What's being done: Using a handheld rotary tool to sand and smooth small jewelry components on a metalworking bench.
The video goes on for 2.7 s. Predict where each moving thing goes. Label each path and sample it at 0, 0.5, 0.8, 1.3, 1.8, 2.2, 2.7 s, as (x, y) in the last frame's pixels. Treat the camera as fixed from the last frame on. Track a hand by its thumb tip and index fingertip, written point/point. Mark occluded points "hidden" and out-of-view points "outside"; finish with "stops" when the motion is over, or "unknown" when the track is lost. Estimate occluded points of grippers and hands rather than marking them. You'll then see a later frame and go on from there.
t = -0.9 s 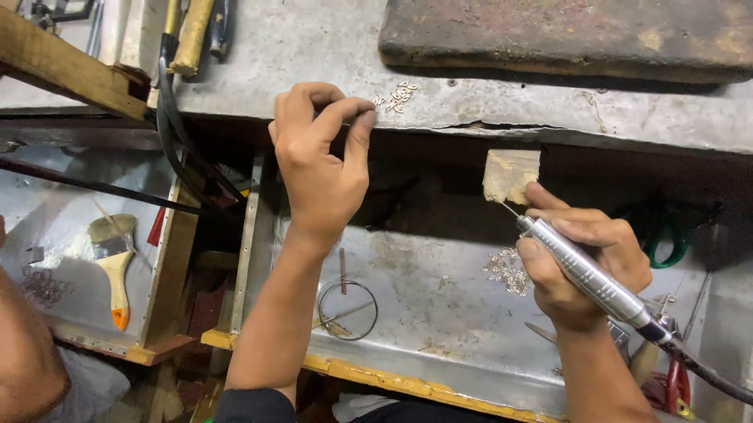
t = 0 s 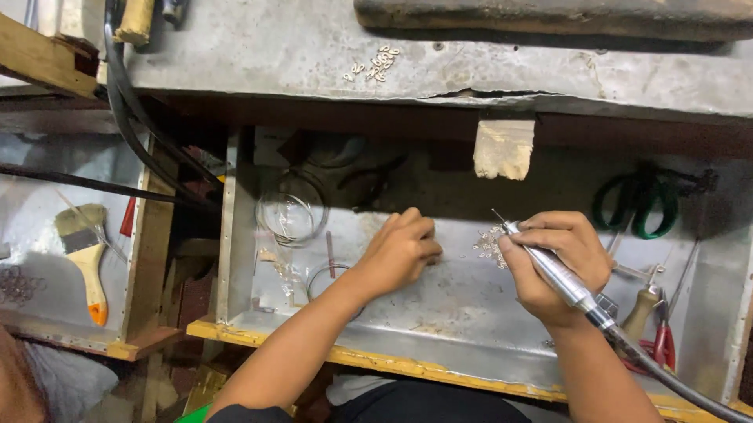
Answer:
silver rotary tool handpiece: (553, 270) (523, 271) (512, 283) (552, 283) (579, 290) (585, 295) (579, 290)
dark small pliers: (373, 180) (373, 180) (373, 180) (369, 174) (465, 256) (493, 267) (503, 259)
left hand: (436, 256)/(435, 255) (444, 229)/(444, 234) (457, 241)/(459, 246) (372, 212)/(368, 216) (473, 271)/(458, 230) (470, 270)/(508, 245) (460, 267)/(513, 243)
right hand: (508, 229)/(517, 240) (470, 245)/(473, 245) (458, 248)/(463, 249) (489, 243)/(502, 247) (514, 250)/(527, 250) (517, 257)/(532, 255) (515, 249)/(527, 252)

